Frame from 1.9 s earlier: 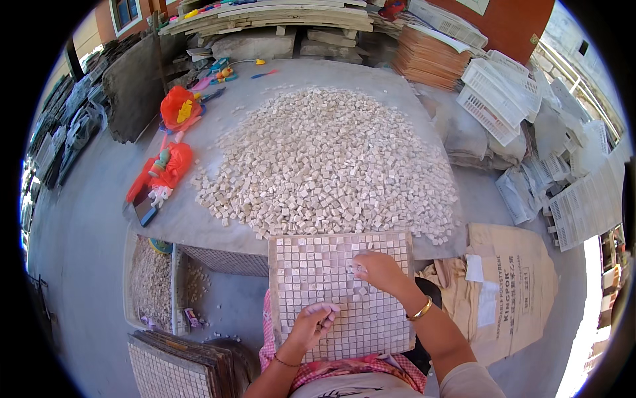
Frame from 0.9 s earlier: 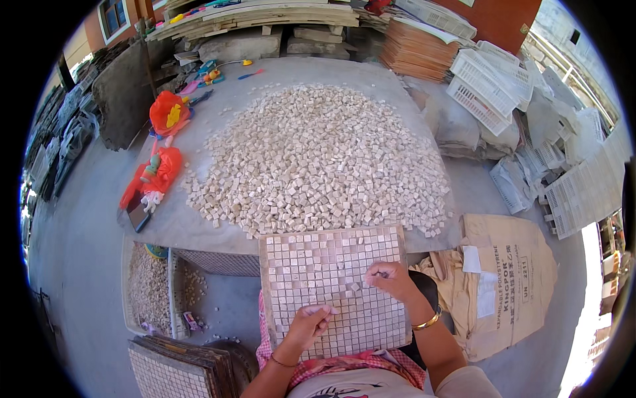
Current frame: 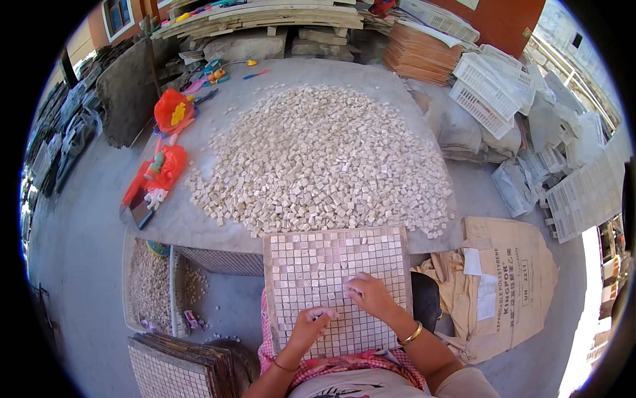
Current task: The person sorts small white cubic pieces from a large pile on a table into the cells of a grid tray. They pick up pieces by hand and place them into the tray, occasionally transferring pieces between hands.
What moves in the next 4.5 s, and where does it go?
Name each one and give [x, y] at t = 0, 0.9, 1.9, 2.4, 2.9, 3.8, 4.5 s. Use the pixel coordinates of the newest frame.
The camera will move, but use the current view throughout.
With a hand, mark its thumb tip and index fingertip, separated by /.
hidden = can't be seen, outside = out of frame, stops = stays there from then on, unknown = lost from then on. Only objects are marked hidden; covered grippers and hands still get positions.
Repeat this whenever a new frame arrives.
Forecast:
handful of small white cubes: [318, 317] [316, 318] [318, 317] [313, 319] [328, 332] [329, 336] [329, 338]
left hand: [331, 312]/[337, 316] [329, 314]/[336, 318] [331, 313]/[337, 318] [324, 314]/[330, 319] [331, 317]/[340, 325] [334, 321]/[342, 330] [333, 324]/[341, 332]
right hand: [347, 294]/[349, 288] [354, 259]/[354, 256] [368, 243]/[367, 239] [386, 234]/[381, 242] [370, 287]/[371, 284] [362, 290]/[357, 286] [358, 298]/[356, 293]

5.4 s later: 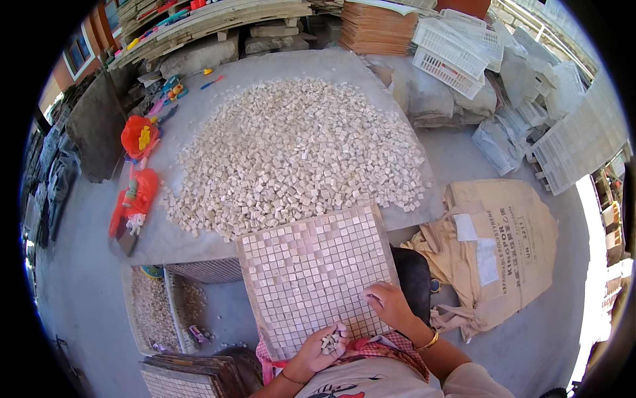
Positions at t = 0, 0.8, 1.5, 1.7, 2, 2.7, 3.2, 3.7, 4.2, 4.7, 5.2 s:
handful of small white cubes: [330, 342] [330, 341] [330, 340] [328, 340] [313, 338] [298, 343] [300, 342] [301, 341] [301, 342] [303, 342] [320, 337]
left hand: [332, 325]/[342, 329] [332, 324]/[342, 328] [331, 323]/[341, 327] [329, 324]/[339, 326] [312, 320]/[320, 324] [295, 325]/[303, 327] [297, 324]/[305, 327] [298, 324]/[306, 326] [299, 324]/[306, 327] [301, 324]/[308, 327] [317, 321]/[330, 320]
right hand: [367, 300]/[366, 295] [364, 306]/[363, 296] [372, 307]/[370, 297] [367, 306]/[365, 296] [367, 300]/[367, 297] [363, 308]/[362, 299] [362, 302]/[363, 295] [363, 305]/[360, 296] [362, 300]/[360, 292] [359, 304]/[355, 295] [340, 324]/[334, 311]

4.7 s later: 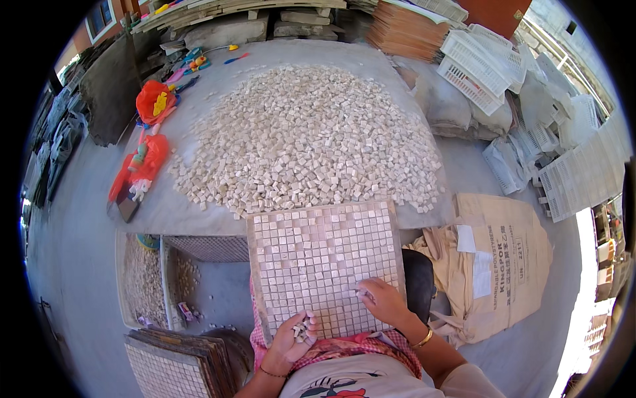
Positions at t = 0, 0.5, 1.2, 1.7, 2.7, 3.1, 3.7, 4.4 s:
handful of small white cubes: [302, 330] [319, 327] hidden hidden hidden hidden hidden hidden
left hand: [302, 312]/[309, 315] [319, 311]/[331, 311] [142, 276]/[152, 268] unknown
right hand: [363, 297]/[360, 288] [344, 316]/[339, 302] [358, 313]/[356, 300] [353, 306]/[349, 296] [379, 282]/[379, 276] [387, 188]/[387, 186] [377, 182]/[378, 179] [398, 140]/[392, 126]

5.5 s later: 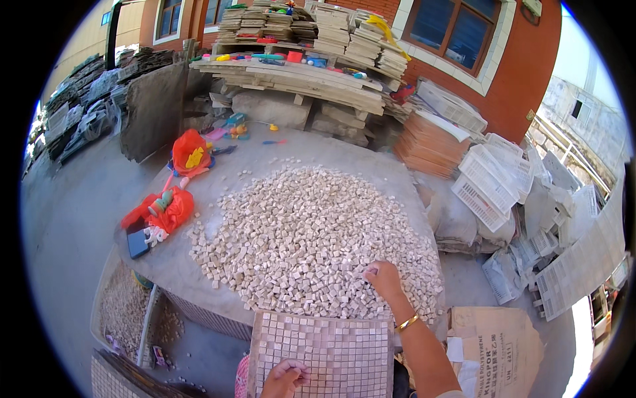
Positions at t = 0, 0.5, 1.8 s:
small white stone cube: [366, 274] [360, 264] [335, 315]
left hand: [299, 370]/[304, 367] [303, 370]/[307, 369] [313, 349]/[316, 345]
right hand: [366, 275]/[369, 271] [364, 269]/[361, 261] [338, 313]/[339, 311]

